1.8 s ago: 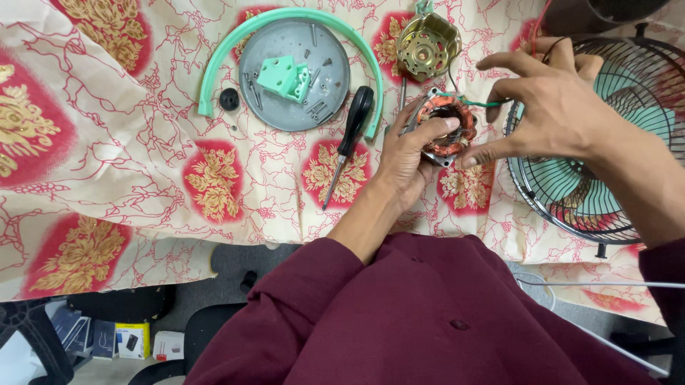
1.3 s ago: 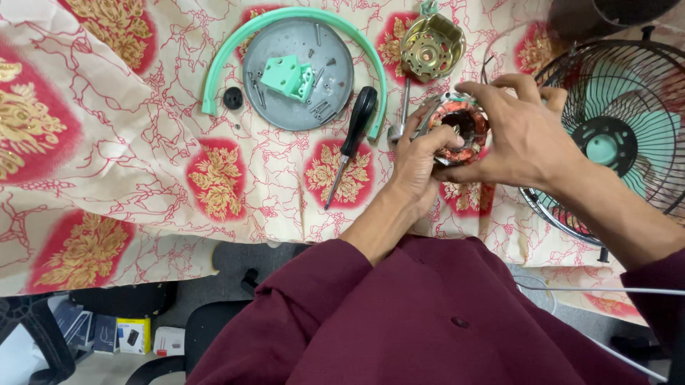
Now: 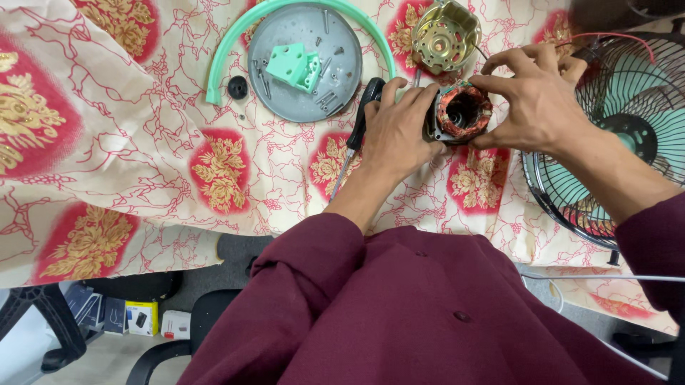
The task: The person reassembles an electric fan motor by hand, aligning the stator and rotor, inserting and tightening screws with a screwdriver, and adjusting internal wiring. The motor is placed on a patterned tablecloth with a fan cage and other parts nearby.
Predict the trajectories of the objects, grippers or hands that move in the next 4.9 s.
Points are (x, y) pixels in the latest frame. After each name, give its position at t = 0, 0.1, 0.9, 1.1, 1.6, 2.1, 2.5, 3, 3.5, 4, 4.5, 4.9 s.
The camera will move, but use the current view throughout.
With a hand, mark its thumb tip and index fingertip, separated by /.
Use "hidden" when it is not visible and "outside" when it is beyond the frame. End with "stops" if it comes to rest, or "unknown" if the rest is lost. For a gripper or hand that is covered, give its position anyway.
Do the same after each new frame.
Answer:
fan motor stator with copper windings: (462, 112) (462, 112) (457, 118) (459, 117) (466, 83) (416, 106) (422, 98) (396, 90) (385, 92) (385, 97) (396, 103) (415, 99)
brass motor end cover: (443, 38) (443, 38) (443, 38) (443, 38) (443, 38) (443, 38) (443, 38) (443, 38) (435, 33) (468, 43) (572, 33) outside
left hand: (441, 155)/(436, 84) (440, 154)/(436, 86) (446, 159)/(435, 86) (443, 159)/(439, 81) (482, 110)/(456, 49) (413, 105)/(435, 79) (404, 102)/(436, 74) (367, 90)/(421, 54) (347, 89)/(395, 60) (355, 97)/(402, 64) (366, 94)/(416, 71) (407, 88)/(426, 69)
right hand: (482, 150)/(475, 87) (480, 150)/(471, 82) (471, 160)/(453, 75) (470, 162)/(467, 85) (460, 140)/(488, 80) (454, 151)/(462, 96) (469, 97)/(473, 74) (518, 18)/(504, 19) (470, 38)/(461, 49) (493, 24)/(495, 27) (646, 12)/(568, 5) (564, 52)/outside

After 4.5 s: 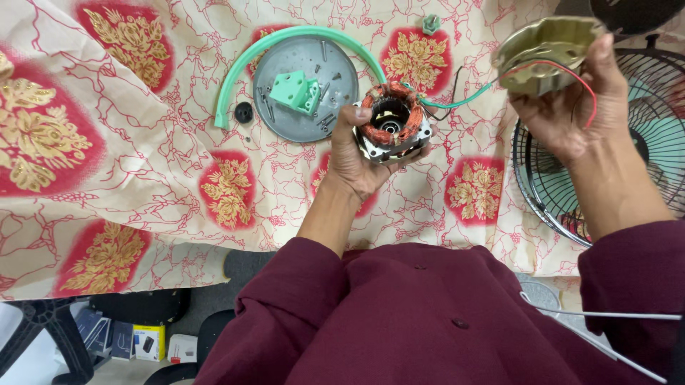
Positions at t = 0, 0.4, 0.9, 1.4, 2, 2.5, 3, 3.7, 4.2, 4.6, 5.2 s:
fan motor stator with copper windings: (392, 121) (410, 117) (425, 121) (424, 124) (430, 125) (425, 127) (426, 128) (427, 116) (453, 118) (462, 117) (476, 109)
brass motor end cover: (547, 56) (596, 28) (468, 107) (464, 120) (470, 123) (464, 126) (464, 127) (467, 110) (458, 96) (472, 93) (484, 71)
left hand: (364, 113)/(410, 92) (402, 107)/(420, 90) (423, 101)/(445, 92) (415, 96)/(447, 96) (419, 95)/(451, 97) (416, 96)/(446, 97) (423, 97)/(454, 101) (451, 106)/(460, 84) (472, 88)/(452, 83) (480, 80)/(472, 84) (424, 60)/(504, 102)
right hand: (613, 36)/(547, 30) (542, 73)/(572, 9) (449, 161)/(459, 50) (459, 167)/(450, 79) (466, 169)/(449, 81) (458, 173)/(450, 84) (460, 171)/(449, 86) (446, 166)/(482, 46) (445, 168)/(490, 86) (452, 146)/(502, 79) (487, 147)/(507, 45)

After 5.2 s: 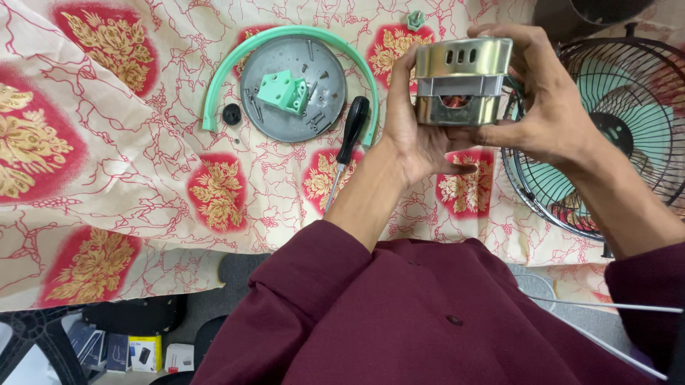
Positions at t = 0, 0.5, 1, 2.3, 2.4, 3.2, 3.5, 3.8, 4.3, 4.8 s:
fan motor stator with copper windings: (459, 98) (474, 96) (477, 106) (450, 89) (444, 93) (454, 99) (443, 99) (443, 77) (443, 91) (441, 104)
brass motor end cover: (462, 59) (465, 71) (447, 107) (424, 85) (418, 90) (428, 101) (417, 98) (414, 78) (416, 96) (415, 105)
left hand: (404, 53)/(486, 91) (483, 72)/(434, 66) (454, 124)/(411, 95) (474, 123)/(407, 69) (472, 124)/(399, 82) (445, 137)/(406, 87) (453, 133)/(400, 90) (456, 116)/(402, 70) (452, 105)/(421, 102) (442, 130)/(405, 124)
right hand: (472, 137)/(485, 33) (470, 100)/(514, 56) (475, 138)/(472, 65) (471, 114)/(479, 82) (468, 119)/(467, 82) (464, 131)/(470, 90) (461, 139)/(455, 95) (473, 123)/(466, 67) (466, 103)/(454, 80) (455, 99)/(441, 104)

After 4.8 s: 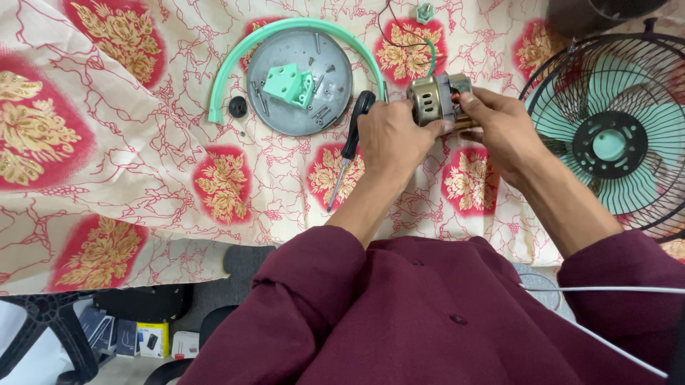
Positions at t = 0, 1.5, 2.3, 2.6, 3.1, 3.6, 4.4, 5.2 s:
fan motor stator with copper windings: (451, 102) (442, 96) (443, 92) (442, 89) (447, 92) (449, 94) (446, 95) (452, 96)
brass motor end cover: (425, 102) (417, 91) (419, 99) (419, 95) (420, 93) (421, 95) (420, 96) (432, 88)
left hand: (451, 128)/(413, 121) (460, 124)/(403, 101) (417, 137)/(402, 99) (408, 140)/(396, 94) (324, 117)/(320, 100) (324, 116)/(319, 117) (350, 84)/(343, 83) (453, 90)/(454, 81)
right hand: (466, 96)/(451, 101) (464, 107)/(448, 92) (418, 134)/(463, 89) (415, 121)/(461, 93) (408, 123)/(466, 109) (409, 125)/(469, 103) (409, 125)/(469, 103) (449, 115)/(469, 90)

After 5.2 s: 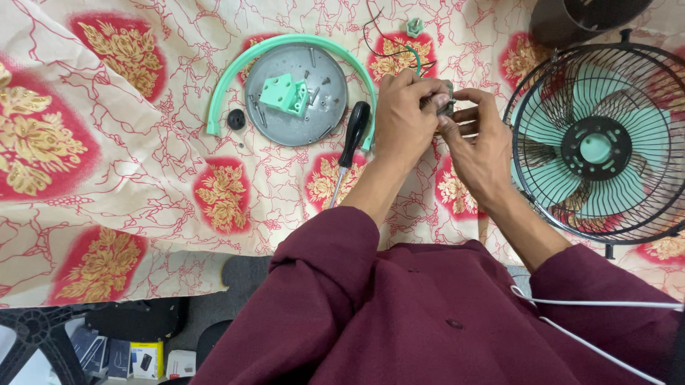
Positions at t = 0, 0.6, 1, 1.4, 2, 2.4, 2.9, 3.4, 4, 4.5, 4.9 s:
fan motor stator with copper windings: (443, 104) (443, 106) (439, 104) (439, 103) (437, 100) (437, 98) (435, 98) (437, 96) (442, 97) (440, 98) (435, 90)
long steel screw: (441, 101) (457, 98) (454, 77) (447, 77) (441, 78) (441, 79) (438, 78) hidden hidden hidden hidden
left hand: (444, 97)/(444, 89) (444, 117)/(423, 71) (437, 113)/(422, 76) (437, 112)/(422, 75) (438, 111)/(412, 73) (438, 110)/(412, 75) (439, 109)/(416, 77) (441, 110)/(418, 78) (459, 129)/(424, 75) (450, 134)/(417, 69) (445, 130)/(397, 52)
right hand: (441, 122)/(460, 97) (464, 102)/(466, 99) (465, 78)/(466, 77) (462, 73)/(463, 67) (454, 72)/(449, 62) (456, 74)/(451, 65) (447, 73)/(447, 63) (450, 75)/(446, 60) (452, 74)/(449, 66) (450, 82)/(449, 60) (421, 88)/(436, 57)

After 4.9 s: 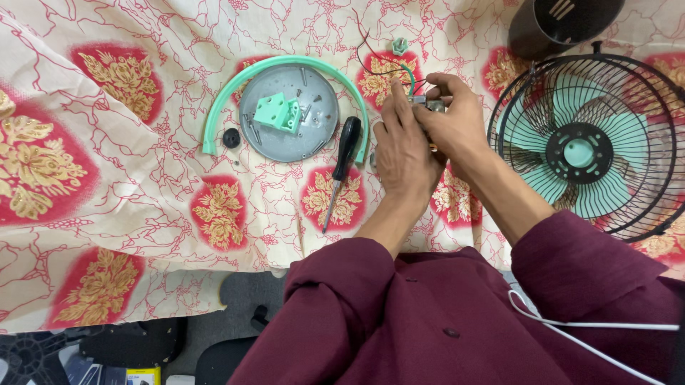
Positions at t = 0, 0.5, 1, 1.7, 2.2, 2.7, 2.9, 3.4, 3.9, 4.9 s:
left hand: (440, 149)/(390, 78) (418, 148)/(388, 84) (312, 161)/(305, 138) (307, 144)/(301, 132) (373, 104)/(369, 103) (407, 101)/(403, 105) (410, 99)/(404, 103) (414, 93)/(400, 108) (418, 91)/(399, 112) (415, 97)/(403, 108)
right hand: (415, 109)/(428, 79) (406, 125)/(432, 75) (401, 130)/(423, 81) (402, 131)/(433, 81) (404, 131)/(434, 85) (408, 121)/(438, 86) (407, 118)/(438, 85) (403, 117)/(434, 86) (414, 127)/(438, 88) (410, 129)/(440, 88)

